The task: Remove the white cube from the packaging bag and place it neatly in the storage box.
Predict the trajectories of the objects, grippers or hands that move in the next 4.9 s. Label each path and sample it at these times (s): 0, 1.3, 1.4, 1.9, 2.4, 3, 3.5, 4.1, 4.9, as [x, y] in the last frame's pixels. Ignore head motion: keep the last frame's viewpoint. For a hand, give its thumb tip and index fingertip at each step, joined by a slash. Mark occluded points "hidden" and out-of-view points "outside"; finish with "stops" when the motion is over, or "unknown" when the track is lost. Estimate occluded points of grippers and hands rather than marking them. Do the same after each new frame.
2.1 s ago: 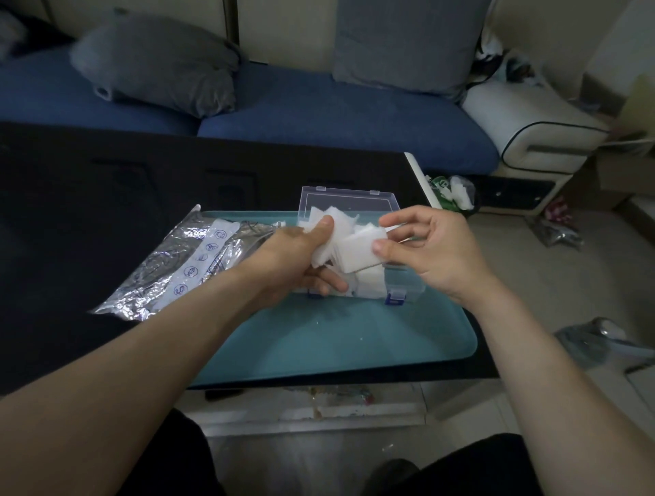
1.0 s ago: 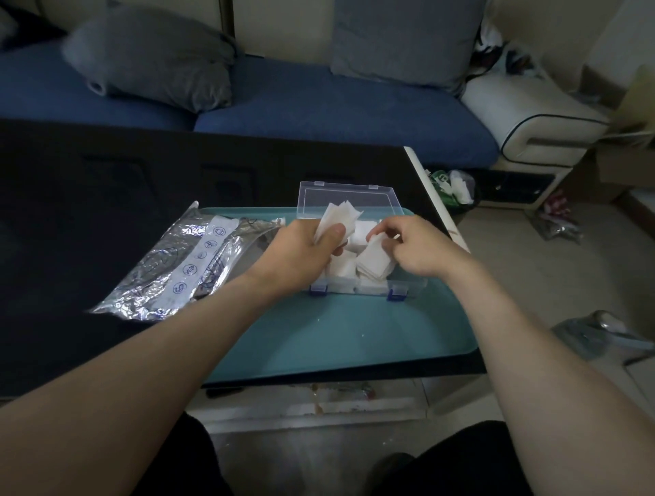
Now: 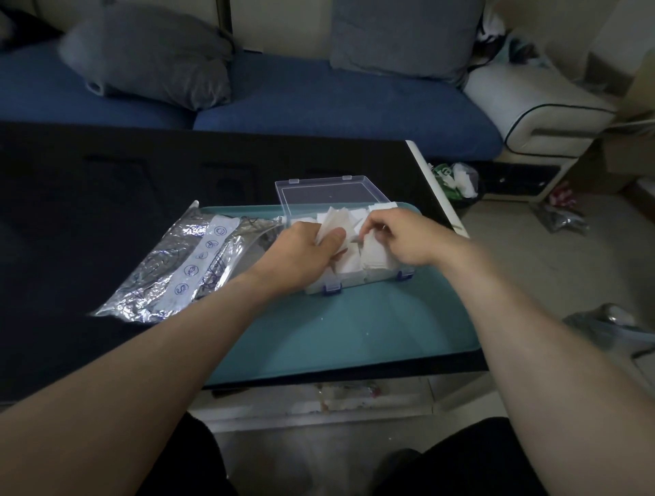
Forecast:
bunch of white squares: [336, 227] [329, 204] [338, 210] [329, 227] [353, 218] [349, 218] [341, 223] [340, 232] [328, 245]
left hand: [341, 227]/[336, 255] [333, 208]/[340, 235] [345, 221]/[348, 241] [333, 216]/[343, 233] [332, 222]/[338, 228] [346, 216]/[327, 230] [338, 227]/[341, 222] [345, 233]/[344, 232] [367, 252]/[377, 241]
right hand: [380, 234]/[360, 241] [369, 195]/[363, 200] [355, 219]/[351, 222] [330, 234]/[351, 232] [361, 219]/[374, 214] [363, 214]/[372, 208] [350, 208]/[356, 211] [360, 205]/[351, 214] [318, 279]/[330, 178]

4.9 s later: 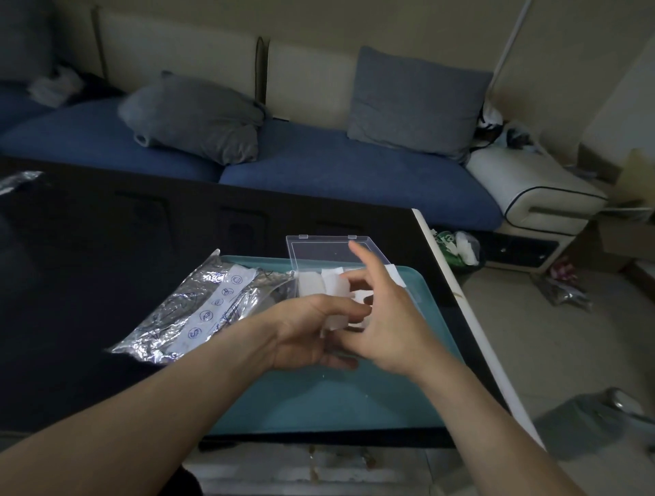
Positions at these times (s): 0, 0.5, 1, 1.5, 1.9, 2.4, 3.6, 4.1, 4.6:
bunch of white squares: [337, 305] [332, 304] [334, 304] [334, 328] [342, 309] [356, 305] [355, 310] [351, 322] [404, 305]
left hand: [373, 315]/[382, 305] [360, 324]/[359, 316] [358, 324]/[361, 308] [370, 337]/[366, 339] [345, 285]/[365, 303] [343, 288]/[361, 301] [356, 293]/[374, 314] [390, 327]/[389, 339] [358, 334]/[367, 315]
right hand: [325, 336]/[344, 245] [314, 341]/[321, 284] [308, 333]/[330, 284] [348, 326]/[344, 309] [356, 305]/[362, 288] [384, 304]/[389, 288] [388, 308]/[386, 302] [358, 332]/[352, 310] [415, 290]/[400, 285]

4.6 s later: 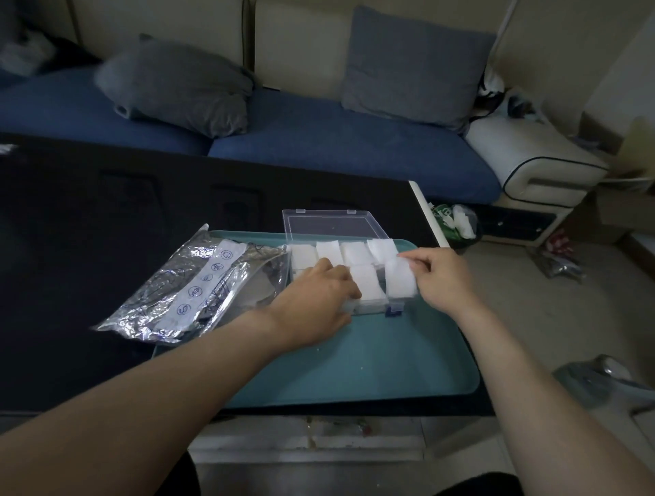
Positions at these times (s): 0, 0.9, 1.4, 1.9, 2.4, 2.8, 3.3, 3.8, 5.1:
silver foil packaging bag: [194, 286] [194, 286] [194, 286] [189, 292] [180, 295] [193, 295] [202, 297] [183, 275] [183, 275]
bunch of white squares: [400, 277] [391, 291] [386, 295] stops
thick bunch of white squares: hidden hidden hidden hidden [216, 302] [235, 292] [263, 264] [297, 234] [298, 276]
left hand: [353, 307]/[362, 288] [363, 319]/[366, 297] [296, 264]/[272, 233] [187, 261]/[192, 271] [182, 271]/[183, 281] [185, 268]/[187, 274] [209, 263]/[201, 265] [287, 209]/[297, 226] [302, 223]/[356, 252]
right hand: [411, 262]/[396, 257] [409, 274]/[399, 269] [392, 238]/[388, 245] [229, 294]/[255, 284] [221, 321]/[232, 310] [243, 294]/[250, 295] [280, 263]/[286, 277] [307, 234]/[291, 228] [297, 260]/[311, 252]

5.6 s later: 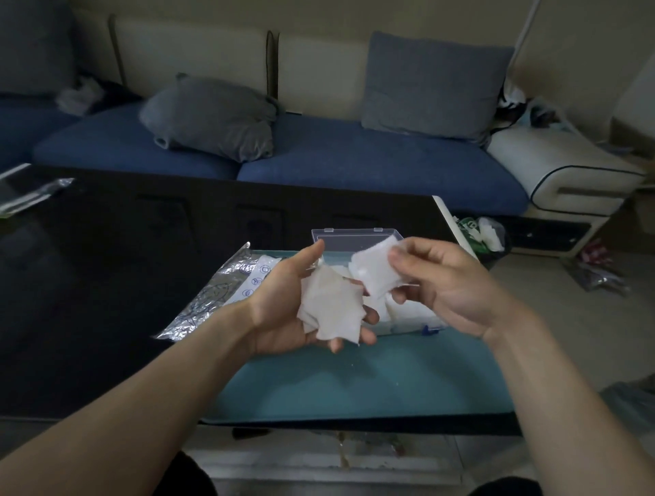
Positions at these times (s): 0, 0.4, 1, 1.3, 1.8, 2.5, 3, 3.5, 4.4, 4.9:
thick bunch of white squares: [340, 297] [349, 293] [339, 283] [344, 279] [353, 302] [351, 310] [366, 316] [362, 307] [344, 301] [362, 280]
left hand: [331, 242]/[379, 290] [345, 272]/[382, 284] [341, 259]/[368, 270] [331, 260]/[355, 269] [346, 302]/[380, 286] [350, 315]/[375, 294] [376, 315]/[391, 309] [373, 296]/[376, 306] [347, 249]/[398, 289] [342, 270]/[366, 283]
right hand: [390, 254]/[383, 263] [373, 282]/[374, 280] [345, 284]/[360, 270] [367, 273]/[383, 263] [366, 306]/[364, 277] [359, 319]/[365, 292] [379, 315]/[375, 300] [382, 306]/[377, 293] [339, 298]/[346, 275] [373, 280]/[379, 265]

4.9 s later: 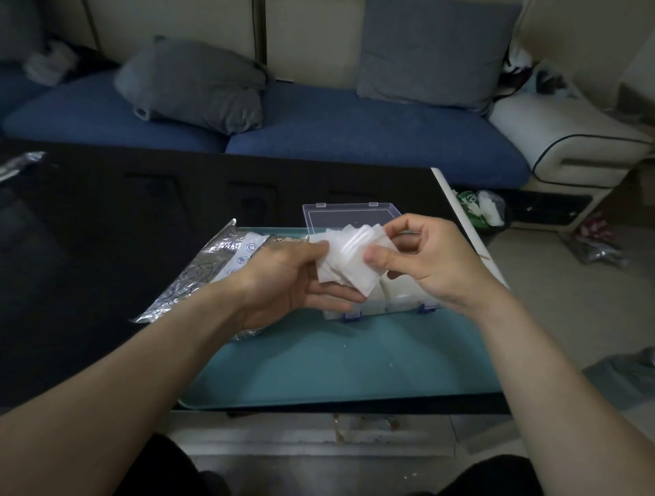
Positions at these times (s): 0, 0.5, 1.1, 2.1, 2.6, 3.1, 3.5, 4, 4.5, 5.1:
thick bunch of white squares: [354, 258] [372, 269] [374, 259] [333, 274] [327, 275] [331, 286] [375, 275] [427, 271] [421, 264] [431, 265]
left hand: [332, 247]/[358, 261] [345, 255]/[341, 271] [340, 250]/[342, 267] [366, 252]/[374, 247] [368, 268]/[373, 260] [353, 316]/[369, 298] [377, 313]/[386, 274] [377, 310]/[393, 276] [377, 316]/[388, 291] [405, 284]/[415, 239]
right hand: [365, 257]/[372, 241] [384, 275]/[382, 249] [398, 254]/[388, 235] [314, 305]/[326, 250] [306, 314]/[317, 252] [338, 319]/[328, 270] [377, 280]/[378, 256] [431, 263]/[442, 242] [435, 275]/[439, 251] [439, 258]/[447, 246]

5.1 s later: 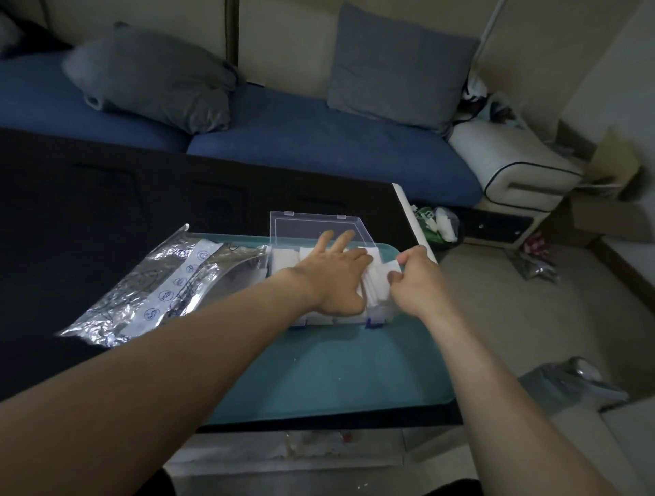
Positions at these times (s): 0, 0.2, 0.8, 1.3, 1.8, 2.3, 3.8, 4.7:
silver foil packaging bag: [171, 286] [171, 286] [171, 286] [171, 286] [171, 286] [171, 286] [171, 286] [160, 297]
thick bunch of white squares: [383, 280] [377, 281] [376, 295] [370, 300] [379, 300] stops
left hand: [359, 298]/[371, 253] [357, 300]/[365, 259] [360, 303]/[365, 277] [356, 307]/[358, 281] [367, 297]/[367, 274] [377, 297]/[365, 285] [351, 265]/[353, 251] [162, 265]/[162, 280]
right hand: [391, 272]/[400, 261] [386, 278]/[398, 263] [378, 284]/[391, 278] [382, 291]/[386, 279] [388, 294]/[383, 289] [379, 311]/[380, 290] [381, 262]/[374, 251] [198, 319]/[206, 279]

